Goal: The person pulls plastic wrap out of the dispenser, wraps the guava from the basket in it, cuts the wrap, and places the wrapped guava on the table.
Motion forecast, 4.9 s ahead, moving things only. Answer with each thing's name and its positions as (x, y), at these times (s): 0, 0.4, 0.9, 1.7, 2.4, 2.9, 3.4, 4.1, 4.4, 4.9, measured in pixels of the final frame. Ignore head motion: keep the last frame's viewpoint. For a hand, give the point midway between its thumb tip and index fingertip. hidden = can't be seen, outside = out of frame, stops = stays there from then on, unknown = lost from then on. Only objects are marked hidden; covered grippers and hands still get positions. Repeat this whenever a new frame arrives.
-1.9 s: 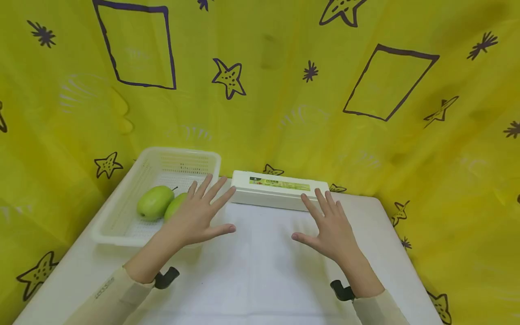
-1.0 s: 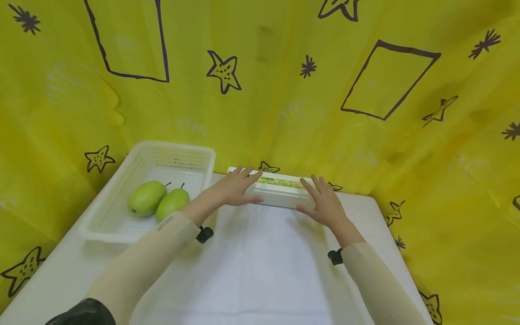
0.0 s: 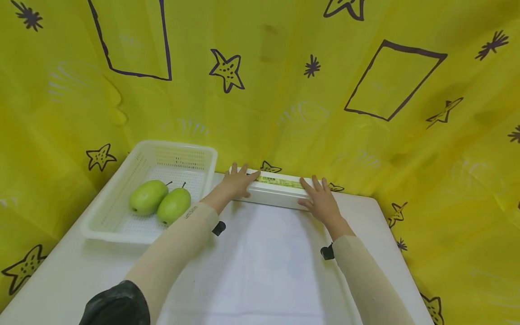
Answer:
left hand: (258, 184) (255, 183) (253, 184) (252, 171) (257, 173) (256, 177) (258, 175) (259, 169) stops
right hand: (304, 191) (304, 194) (302, 194) (300, 188) (295, 186) (297, 185) (298, 181) (297, 173) stops

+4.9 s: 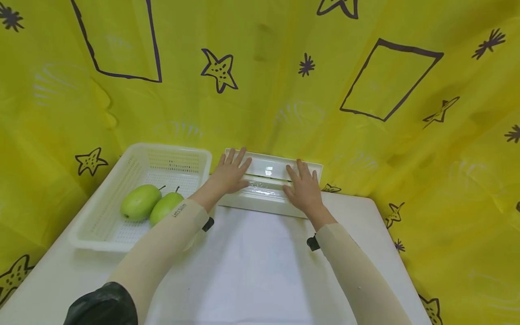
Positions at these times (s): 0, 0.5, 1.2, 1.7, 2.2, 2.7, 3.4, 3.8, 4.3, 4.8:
right hand: (290, 176) (286, 179) (284, 180) (292, 181) (300, 196) (301, 197) (301, 192) (301, 196) (302, 195) (306, 197)

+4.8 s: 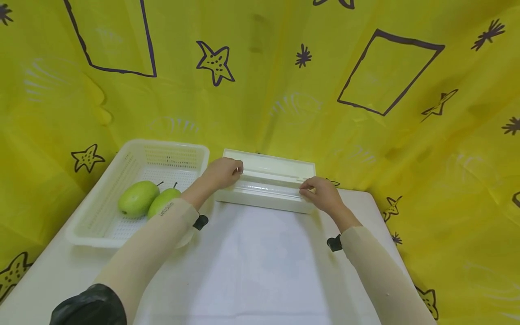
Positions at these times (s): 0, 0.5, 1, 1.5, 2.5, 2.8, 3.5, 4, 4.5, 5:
clear plastic wrap sheet: (270, 185) (270, 184) (269, 181) (270, 180) (271, 177) (271, 176) (271, 175) (272, 172) stops
left hand: (242, 173) (242, 174) (239, 168) (240, 164) (240, 158) (239, 155) (238, 152) (237, 149) stops
right hand: (304, 192) (307, 188) (309, 183) (311, 179) (317, 172) (317, 170) (320, 169) (323, 167) (325, 165) (327, 166)

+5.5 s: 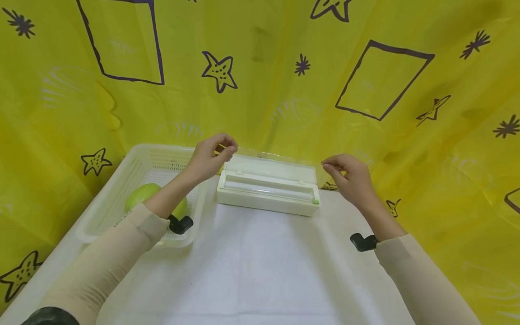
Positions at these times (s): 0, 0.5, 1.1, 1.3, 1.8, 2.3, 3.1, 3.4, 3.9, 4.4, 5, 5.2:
clear plastic wrap sheet: (274, 172) (274, 170) (275, 168) (277, 168) (277, 168) (277, 169) (274, 186) (272, 200) (267, 214) (263, 226) (268, 239) (267, 243)
left hand: (239, 148) (239, 146) (239, 144) (238, 143) (236, 141) (234, 140) (224, 166) (216, 187) (206, 212) (205, 224) (212, 263) (211, 275)
right hand: (328, 166) (331, 164) (334, 162) (335, 161) (337, 162) (340, 162) (337, 203) (333, 227) (317, 259) (306, 280) (312, 298) (310, 303)

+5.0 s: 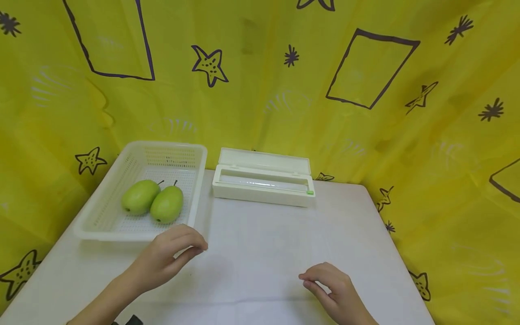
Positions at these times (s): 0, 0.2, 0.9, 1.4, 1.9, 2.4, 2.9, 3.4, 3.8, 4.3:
clear plastic wrap sheet: (259, 227) (256, 231) (253, 234) (253, 234) (251, 234) (249, 229) (227, 231) stops
left hand: (206, 253) (207, 265) (208, 279) (213, 281) (212, 280) (216, 274) (209, 259) (180, 228) (168, 217) (167, 212)
right hand: (306, 283) (304, 289) (301, 294) (296, 294) (297, 293) (297, 284) (282, 263) (240, 228) (211, 207) (189, 202)

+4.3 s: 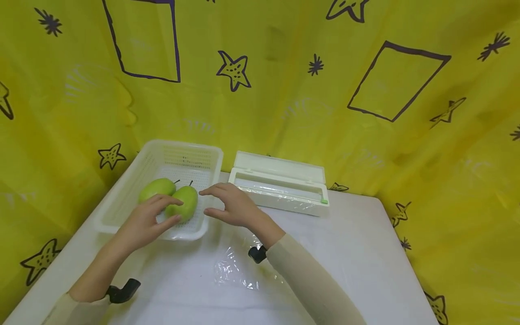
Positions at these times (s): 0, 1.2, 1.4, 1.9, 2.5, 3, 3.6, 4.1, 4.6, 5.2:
green guava: (183, 204) (179, 213) (178, 212) (179, 206) (194, 198) (216, 207) (241, 217) (257, 228) (266, 239) (273, 245)
left hand: (184, 212) (182, 212) (183, 211) (178, 205) (191, 204) (215, 213) (242, 223) (258, 233) (269, 242) (275, 247)
right hand: (205, 203) (191, 209) (186, 210) (184, 207) (201, 199) (226, 209) (252, 220) (268, 230) (275, 240) (281, 246)

